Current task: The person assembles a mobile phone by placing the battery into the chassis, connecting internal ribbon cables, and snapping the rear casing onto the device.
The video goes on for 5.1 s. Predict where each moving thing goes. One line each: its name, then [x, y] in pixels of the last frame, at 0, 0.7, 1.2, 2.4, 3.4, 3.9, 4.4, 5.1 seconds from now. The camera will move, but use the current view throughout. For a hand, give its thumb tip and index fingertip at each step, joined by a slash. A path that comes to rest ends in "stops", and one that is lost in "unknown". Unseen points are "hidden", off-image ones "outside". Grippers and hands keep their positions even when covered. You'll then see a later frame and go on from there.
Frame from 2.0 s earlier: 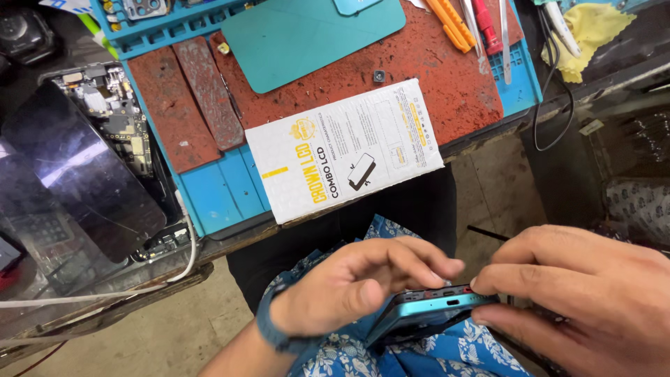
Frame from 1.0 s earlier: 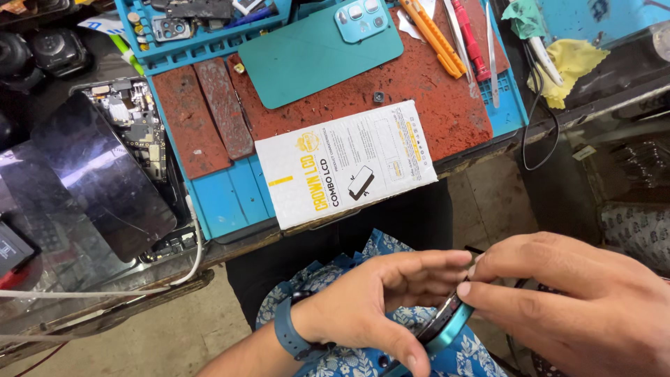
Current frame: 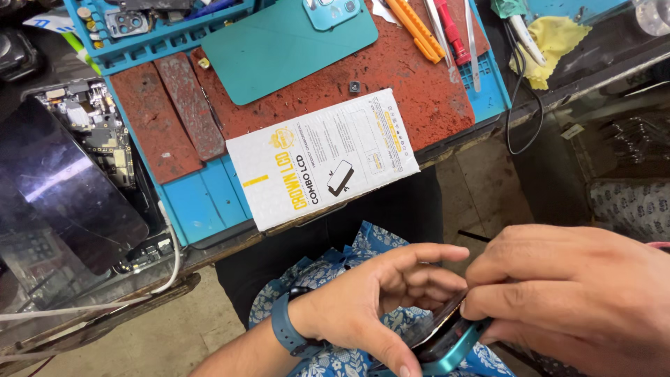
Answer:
teal smartphone with black screen: [445, 338] [434, 347] [433, 346] [445, 342] [437, 339] stops
left hand: [408, 372]/[454, 256] [414, 376]/[454, 255] outside/[455, 256] outside/[451, 257] outside/[446, 258] outside/[442, 260] outside/[440, 260] outside/[440, 255]
right hand: [496, 352]/[469, 309] outside/[456, 335] outside/[458, 343] [509, 352]/[509, 325] [486, 332]/[499, 320] [485, 348]/[482, 325] [478, 339]/[477, 309] [495, 350]/[490, 321]

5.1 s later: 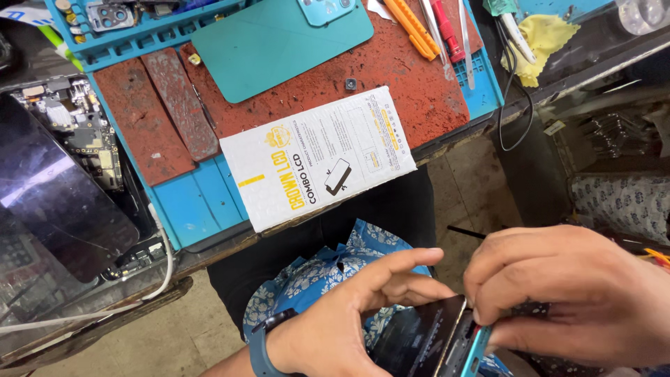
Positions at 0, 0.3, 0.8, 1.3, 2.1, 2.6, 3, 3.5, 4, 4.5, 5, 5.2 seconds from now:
teal smartphone with black screen: [431, 339] [428, 336] [431, 340] [427, 340] [428, 343] [423, 333] [419, 338] [428, 330] [402, 285] [382, 267] [402, 269] [405, 275]
left hand: outside/[435, 252] outside/[433, 251] outside/[435, 254] outside/[436, 257] outside/[435, 254] outside/[430, 244] outside/[435, 247] outside/[420, 234] [403, 349]/[383, 212] [404, 264]/[335, 200] [384, 285]/[354, 225] [386, 288]/[373, 239]
right hand: [495, 346]/[490, 318] [492, 349]/[492, 315] [505, 335]/[480, 307] [499, 345]/[494, 328] [499, 363]/[475, 330] outside/[460, 355] outside/[454, 363] [482, 314]/[474, 272] [422, 334]/[412, 236] [407, 334]/[387, 252] [423, 294]/[393, 271] [423, 285]/[391, 256]

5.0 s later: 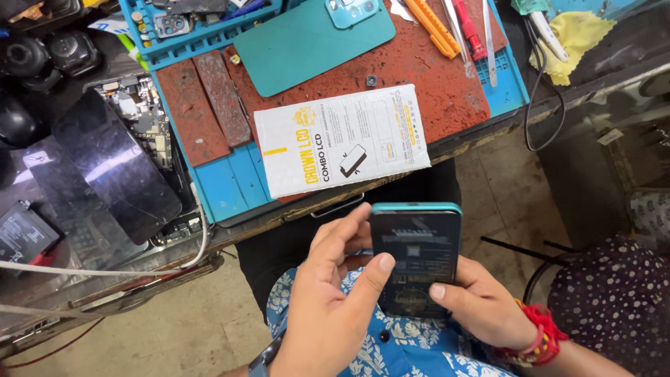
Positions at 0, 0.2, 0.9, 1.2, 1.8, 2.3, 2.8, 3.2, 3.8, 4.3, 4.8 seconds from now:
teal smartphone with black screen: [415, 259] [417, 264] [415, 254] [419, 261] [410, 267] [402, 272] [402, 275] [402, 280] [403, 284] [390, 287] [382, 287]
left hand: [390, 262]/[370, 208] [392, 265]/[385, 221] [400, 269]/[397, 230] [413, 293]/[402, 237] [396, 319]/[399, 209] [390, 323]/[392, 220] [383, 328]/[387, 223] [381, 337]/[390, 222] [378, 340]/[385, 227] [386, 344]/[374, 237] [369, 298]/[375, 242]
right hand: [438, 290]/[410, 266] [438, 281]/[410, 252] [406, 302]/[435, 205] [413, 320]/[430, 212] [414, 332]/[426, 225] [421, 338]/[419, 251] [421, 339]/[417, 251] [417, 341]/[414, 256] [418, 344]/[411, 261] [397, 338]/[403, 261] [402, 323]/[408, 269]

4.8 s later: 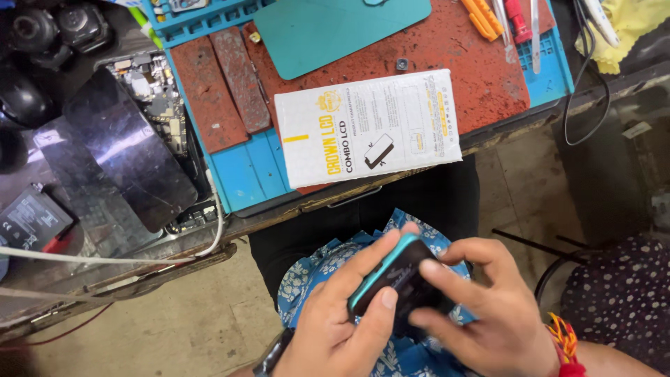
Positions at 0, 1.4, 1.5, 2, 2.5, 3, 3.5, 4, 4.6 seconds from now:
teal smartphone with black screen: [403, 285] [369, 330] [368, 331] [372, 343] [376, 331] [376, 288] [443, 256] [453, 254] [453, 242]
left hand: [391, 299]/[398, 238] [356, 352]/[363, 318] [352, 354]/[360, 320] [359, 359]/[375, 328] [339, 355]/[348, 326] [319, 279]/[324, 259] [353, 251]/[374, 239] [362, 252]/[382, 237] [374, 257]/[388, 231]
right hand: [421, 321]/[432, 267] [422, 347]/[417, 315] [418, 347]/[414, 313] [412, 359]/[410, 323] [428, 353]/[425, 305] [440, 333]/[446, 230] [441, 324]/[519, 170] [438, 314]/[523, 171] [451, 291]/[538, 150]

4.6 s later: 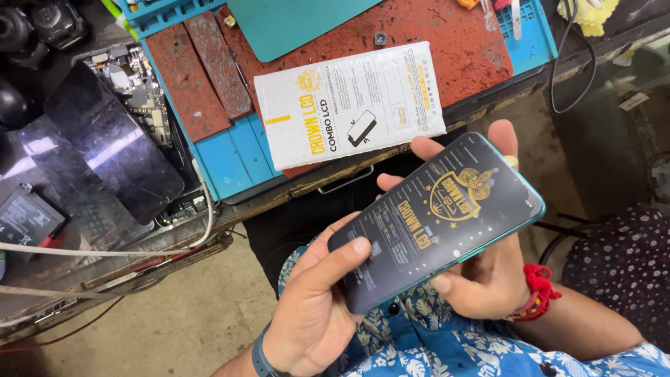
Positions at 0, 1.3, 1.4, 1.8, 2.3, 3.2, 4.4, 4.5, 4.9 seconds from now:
teal smartphone with black screen: [435, 222] [412, 234] [402, 252] [391, 306] [404, 302] [408, 302] [373, 304] [370, 307] [364, 311]
left hand: [359, 242]/[374, 216] [364, 268]/[356, 230] [362, 287]/[359, 250] [365, 334]/[384, 303] [392, 323]/[394, 300] [393, 323]/[393, 302] [361, 324]/[371, 300] [365, 324]/[372, 300] [368, 323]/[373, 302]
right hand: [434, 269]/[512, 124] [516, 235]/[485, 159] [479, 246]/[460, 192] [436, 316]/[424, 288] [426, 313]/[418, 288] [435, 312]/[427, 291] [411, 320]/[402, 285] [400, 325]/[392, 295] [384, 324]/[376, 298]

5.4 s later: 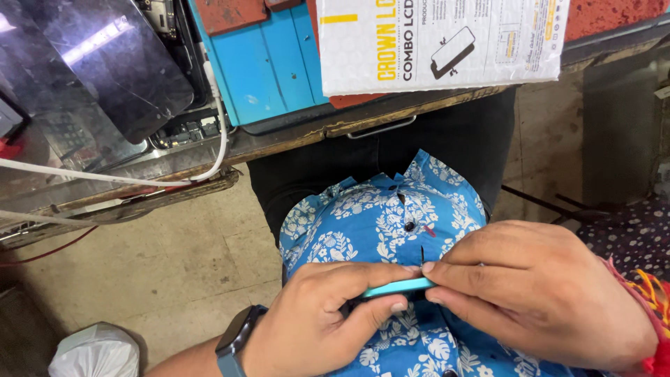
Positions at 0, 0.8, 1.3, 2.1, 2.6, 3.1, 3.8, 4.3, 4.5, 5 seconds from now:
teal smartphone with black screen: [406, 286] [391, 273] [416, 264] [469, 251] [436, 211] [436, 227] [455, 256] [469, 271] stops
left hand: [401, 305]/[414, 273] [391, 284]/[400, 262] [393, 271]/[398, 245] [416, 281]/[422, 224] [443, 252]/[451, 217] [434, 250]/[434, 193] [408, 276]/[411, 216] [450, 283]/[445, 268] [454, 285]/[447, 259] [442, 288]/[448, 268]
right hand: [439, 308]/[431, 276] [417, 291]/[411, 264] [449, 257]/[438, 238] [519, 262]/[507, 231] [559, 249]/[537, 140] [493, 272]/[498, 229] [515, 291]/[520, 255] [475, 288]/[478, 257] [477, 285]/[475, 261] [469, 286]/[472, 266]

